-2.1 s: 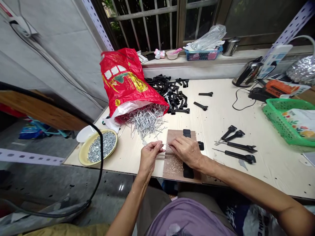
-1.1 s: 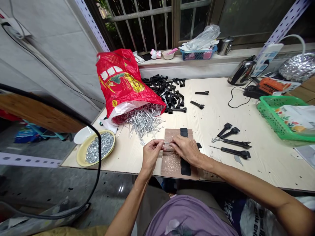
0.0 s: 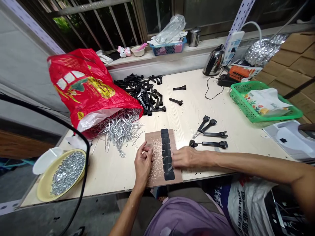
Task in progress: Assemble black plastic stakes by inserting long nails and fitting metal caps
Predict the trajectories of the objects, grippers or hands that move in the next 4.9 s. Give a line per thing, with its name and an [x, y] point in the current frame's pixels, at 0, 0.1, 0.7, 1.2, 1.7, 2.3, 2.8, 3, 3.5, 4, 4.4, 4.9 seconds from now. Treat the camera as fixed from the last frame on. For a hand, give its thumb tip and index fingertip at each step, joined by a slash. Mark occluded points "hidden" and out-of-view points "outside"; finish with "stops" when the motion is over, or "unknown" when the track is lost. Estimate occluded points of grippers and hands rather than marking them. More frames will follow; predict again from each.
black plastic stake with nail: [183, 149] [185, 133] [185, 149] [199, 137] hidden hidden [216, 138] stops
bunch of black plastic stakes: hidden hidden hidden hidden hidden [145, 123] [141, 123] [142, 123] [144, 123] [145, 123] [141, 123] [108, 171]
black plastic stake: [180, 88] [180, 88] [180, 88] [180, 88] [180, 88] [180, 88] [180, 88] [180, 88] [180, 88] [177, 90] [152, 113] hidden
left hand: [152, 149]/[147, 142] [153, 149]/[147, 141] [153, 149]/[148, 141] [151, 149]/[146, 142] [152, 141]/[149, 133] [148, 120]/[149, 120] [145, 118]/[148, 119] [146, 117]/[150, 117] [151, 118]/[150, 118] [151, 118]/[151, 119] [143, 118]/[149, 117] [118, 164]/[120, 161]
right hand: [174, 153]/[175, 157] [174, 148]/[175, 152] [174, 155]/[176, 159] [186, 140]/[186, 140] [161, 111]/[159, 108] [159, 100]/[153, 101] [158, 114]/[157, 109] [154, 119]/[158, 117] [171, 98]/[168, 92] [174, 88]/[173, 88] [153, 118]/[145, 116] [126, 169]/[123, 167]

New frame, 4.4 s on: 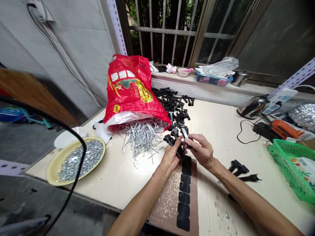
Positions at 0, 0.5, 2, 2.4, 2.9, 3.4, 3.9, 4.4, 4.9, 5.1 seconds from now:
bunch of black plastic stakes: [176, 142] [127, 180] [128, 180] [118, 174] [121, 175] [124, 174] [118, 176] [116, 171] [124, 168] [120, 169]
left hand: [181, 138]/[183, 137] [140, 178]/[139, 173] [136, 185]/[132, 172] [135, 181]/[130, 173] [135, 183]/[135, 171] [139, 182]/[135, 166] [129, 184]/[122, 170] [130, 177]/[126, 171] [138, 175]/[133, 168] [136, 176]/[131, 170]
right hand: [191, 142]/[187, 138] [147, 189]/[143, 183] [159, 151]/[159, 153] [161, 149]/[159, 148] [139, 153]/[141, 152] [126, 172]/[128, 165] [147, 163]/[150, 167] [139, 162]/[143, 145] [130, 168]/[132, 156] [148, 150]/[147, 145]

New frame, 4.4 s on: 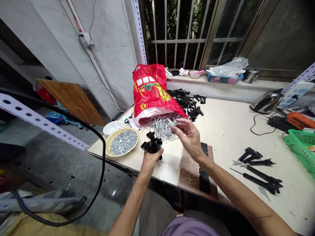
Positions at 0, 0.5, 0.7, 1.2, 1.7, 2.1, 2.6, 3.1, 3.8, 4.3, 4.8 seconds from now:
bunch of black plastic stakes: [153, 145] [157, 144] [156, 144] [154, 144] [164, 144] [163, 145] [163, 144] [159, 138] [168, 133] [167, 127] [184, 123]
left hand: [163, 149]/[159, 146] [168, 149]/[163, 145] [167, 148]/[163, 146] [166, 148]/[162, 146] [170, 151]/[168, 148] [172, 153]/[169, 151] [172, 149]/[168, 144] [167, 142]/[162, 138] [172, 140]/[171, 137] [177, 133]/[174, 132] [188, 130]/[184, 122]
right hand: [175, 130]/[177, 121] [169, 135]/[169, 129] [175, 130]/[173, 127] [184, 134]/[182, 136] [175, 132]/[175, 135] [173, 135]/[169, 136] [178, 122]/[176, 121] [182, 135]/[181, 137] [172, 122]/[174, 112] [184, 121]/[182, 114] [187, 121]/[182, 114]

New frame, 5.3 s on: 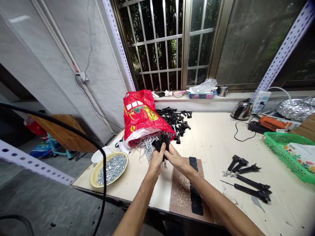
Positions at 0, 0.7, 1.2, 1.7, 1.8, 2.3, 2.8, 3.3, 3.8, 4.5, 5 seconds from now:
bunch of black plastic stakes: [162, 144] [188, 135] [194, 143] [191, 144] stops
black plastic stake with nail: hidden hidden hidden hidden [202, 196] [194, 178] [191, 178] [186, 179] [188, 180] [193, 177] [194, 179]
left hand: [164, 142]/[164, 141] [191, 142]/[188, 131] [194, 147]/[194, 135] [212, 182]/[217, 165] [200, 189]/[206, 171] [156, 170]/[157, 171] [155, 171]/[156, 173] [160, 170]/[160, 171] [163, 172]/[163, 169] [169, 170]/[169, 169] [174, 169]/[174, 168]
right hand: [163, 150]/[160, 141] [195, 140]/[200, 131] [214, 144]/[216, 141] unknown

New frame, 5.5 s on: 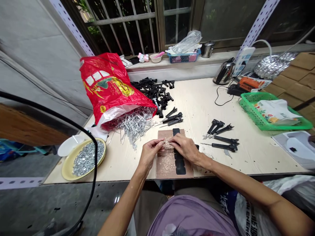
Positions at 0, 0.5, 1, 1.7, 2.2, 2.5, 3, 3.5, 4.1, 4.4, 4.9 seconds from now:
black plastic stake with nail: [186, 145] [198, 142] [200, 125] [200, 137] [208, 138] [220, 133] stops
black plastic stake with nail: hidden hidden hidden hidden hidden hidden [169, 121] [167, 145] [177, 143] [178, 145] [182, 146]
left hand: [164, 143]/[163, 139] [167, 142]/[166, 136] [167, 142]/[166, 136] [167, 142]/[166, 136] [165, 143]/[165, 137] [163, 143]/[164, 138] [134, 161]/[136, 158] [143, 147]/[143, 146] [152, 144]/[152, 143] [154, 144]/[155, 143] [159, 144]/[160, 145]
right hand: [172, 143]/[170, 141] [184, 143]/[183, 146] [184, 140]/[184, 144] [185, 145]/[184, 148] [195, 148]/[195, 150] [181, 126]/[182, 127] [168, 125]/[168, 126] [156, 147]/[151, 145] [162, 145]/[160, 144] [164, 146]/[163, 145] [166, 144]/[167, 146]

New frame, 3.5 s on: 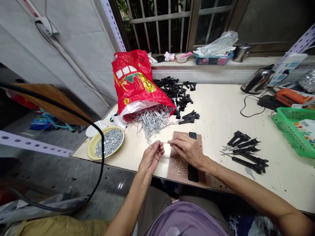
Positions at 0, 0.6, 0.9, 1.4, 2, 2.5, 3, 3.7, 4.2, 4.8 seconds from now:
black plastic stake with nail: [187, 146] [197, 147] [198, 149] [202, 151] [219, 147] [223, 139] [220, 155] [238, 152] [249, 143] hidden
left hand: [160, 143]/[160, 142] [170, 142]/[169, 141] [172, 143]/[172, 142] [176, 143]/[176, 145] [184, 144]/[181, 139] [184, 143]/[179, 138] [184, 143]/[180, 138] [183, 144]/[180, 139] [181, 144]/[179, 140] [144, 146]/[145, 145]
right hand: [173, 146]/[168, 143] [180, 145]/[177, 144] [181, 146]/[180, 145] [183, 146]/[183, 148] [203, 146]/[202, 149] [205, 150]/[203, 155] [205, 158]/[204, 161] [216, 151]/[212, 151] [210, 133]/[212, 134] [182, 124]/[182, 125]

